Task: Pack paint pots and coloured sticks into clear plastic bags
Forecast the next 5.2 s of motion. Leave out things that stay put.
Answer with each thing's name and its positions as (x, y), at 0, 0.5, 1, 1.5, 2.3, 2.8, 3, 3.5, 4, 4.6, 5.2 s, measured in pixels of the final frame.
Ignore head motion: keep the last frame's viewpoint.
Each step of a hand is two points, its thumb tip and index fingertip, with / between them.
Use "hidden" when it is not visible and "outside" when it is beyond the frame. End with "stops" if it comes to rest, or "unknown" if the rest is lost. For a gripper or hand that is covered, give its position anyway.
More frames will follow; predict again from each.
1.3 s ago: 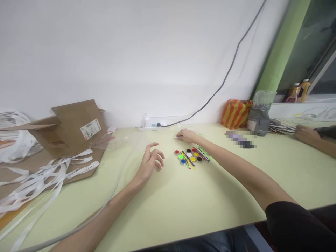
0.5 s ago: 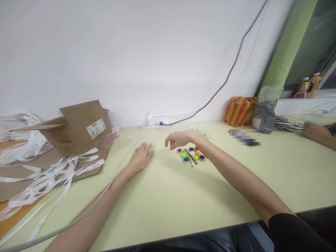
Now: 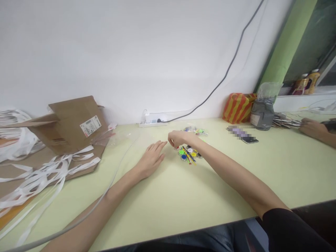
left hand: (165, 154)/(168, 144) (165, 156)/(168, 146) (169, 161)/(176, 154) stops
right hand: (178, 149)/(174, 148) (175, 151)/(173, 150) (188, 150)/(185, 147) (187, 150)/(185, 147) (189, 150)/(185, 148) (189, 152)/(186, 147) (189, 149)/(186, 146) (188, 152)/(186, 146) (188, 152)/(186, 146) (188, 149)/(186, 145) (189, 154)/(186, 147)

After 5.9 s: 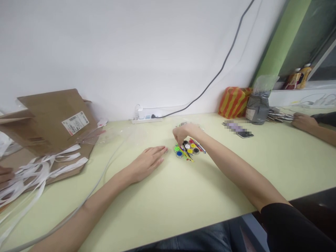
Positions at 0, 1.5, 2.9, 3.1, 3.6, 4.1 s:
red stick: (184, 152) (184, 150) (170, 151) (163, 150) (160, 148) (165, 144)
left hand: (164, 160)/(169, 150) (163, 160)/(169, 150) (167, 158)/(169, 153) (165, 149)/(167, 153) (160, 151)/(160, 155) (159, 147)/(155, 156)
right hand: (182, 150)/(181, 144) (181, 148)/(183, 145) (161, 144)/(164, 144) (158, 141)/(161, 143) (160, 145)/(167, 145) (176, 142)/(173, 141)

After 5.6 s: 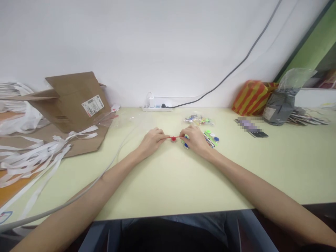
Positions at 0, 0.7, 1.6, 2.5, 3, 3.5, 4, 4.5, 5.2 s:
red paint pot: (174, 139) (174, 139) (174, 140) (172, 136) (161, 128) (164, 131) stops
red stick: (174, 137) (175, 139) (175, 139) (173, 135) (164, 127) (167, 130) stops
green paint pot: (184, 140) (184, 140) (184, 140) (184, 140) (184, 140) (184, 140) (184, 140) (176, 143) (174, 143)
left hand: (167, 138)/(172, 138) (165, 139)/(171, 139) (165, 139)/(174, 140) (161, 134)/(169, 134) (155, 129)/(156, 132) (160, 135)/(166, 133) (154, 135)/(164, 129) (154, 138)/(171, 129) (161, 142)/(176, 139)
right hand: (180, 137)/(181, 139) (183, 138)/(182, 143) (181, 138)/(176, 140) (180, 135)/(174, 136) (184, 135)/(175, 133) (188, 131)/(184, 133) (186, 137)/(187, 140) (187, 132)/(179, 128) (192, 139)/(189, 141)

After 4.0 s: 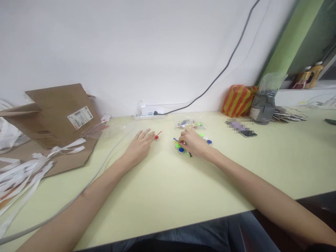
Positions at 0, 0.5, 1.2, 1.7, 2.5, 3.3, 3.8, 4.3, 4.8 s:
green paint pot: (178, 146) (170, 150) stops
green stick: hidden hidden (184, 147) (182, 144) (178, 139) (176, 138) (165, 135) (165, 140) (168, 143)
left hand: (148, 143)/(157, 137) (148, 147)/(164, 136) (154, 150)/(169, 146) (159, 154)/(171, 153) (159, 153)/(171, 153) (162, 152)/(174, 143) (163, 144)/(162, 150) stops
right hand: (180, 142)/(181, 146) (180, 138)/(173, 134) (186, 144)/(183, 147) (186, 146)/(184, 148) (186, 141)/(184, 145) (177, 139)/(179, 140) (170, 141)/(177, 142) (173, 142)/(175, 142) (174, 141)/(170, 142)

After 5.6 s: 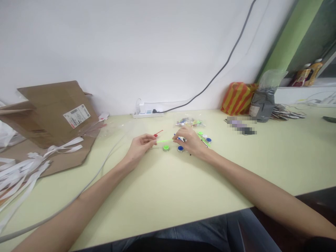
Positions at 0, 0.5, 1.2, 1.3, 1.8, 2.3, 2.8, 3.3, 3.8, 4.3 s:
green paint pot: (166, 148) (166, 148) (166, 148) (166, 148) (166, 148) (166, 148) (166, 148) (166, 148) (166, 149) (164, 141)
right hand: (174, 140)/(174, 142) (174, 144)/(171, 147) (177, 143)/(173, 146) (176, 144)/(172, 147) (178, 143)/(173, 148) (179, 143)/(176, 149) (178, 144)/(178, 150) (177, 144)/(175, 149) (178, 141)/(173, 146) (176, 136)/(172, 139)

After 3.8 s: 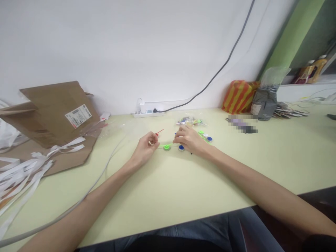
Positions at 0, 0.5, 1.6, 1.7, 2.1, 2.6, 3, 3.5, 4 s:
green paint pot: (167, 148) (165, 140) hidden hidden (157, 139) stops
green stick: (167, 145) (164, 139) hidden hidden (159, 136) stops
blue paint pot: (181, 148) (181, 148) (163, 159) (161, 163) (162, 158) (164, 152) (164, 150) stops
blue stick: (181, 139) (181, 139) (181, 139) (181, 139) (181, 139) (177, 132) (172, 135) (164, 141) (162, 143)
left hand: (161, 142)/(157, 143) (159, 138)/(156, 139) (164, 147)/(167, 147) (168, 152)/(171, 150) (164, 156)/(157, 158) (163, 149)/(163, 151) (161, 147)/(161, 153) (157, 143)/(161, 141) (156, 142)/(156, 149)
right hand: (179, 140)/(174, 145) (177, 135)/(172, 138) (172, 148)/(169, 149) (177, 139)/(174, 142) (180, 138)/(180, 139) (178, 132)/(178, 135) (175, 138)/(174, 140) (171, 146)/(170, 149) (168, 144)/(168, 146)

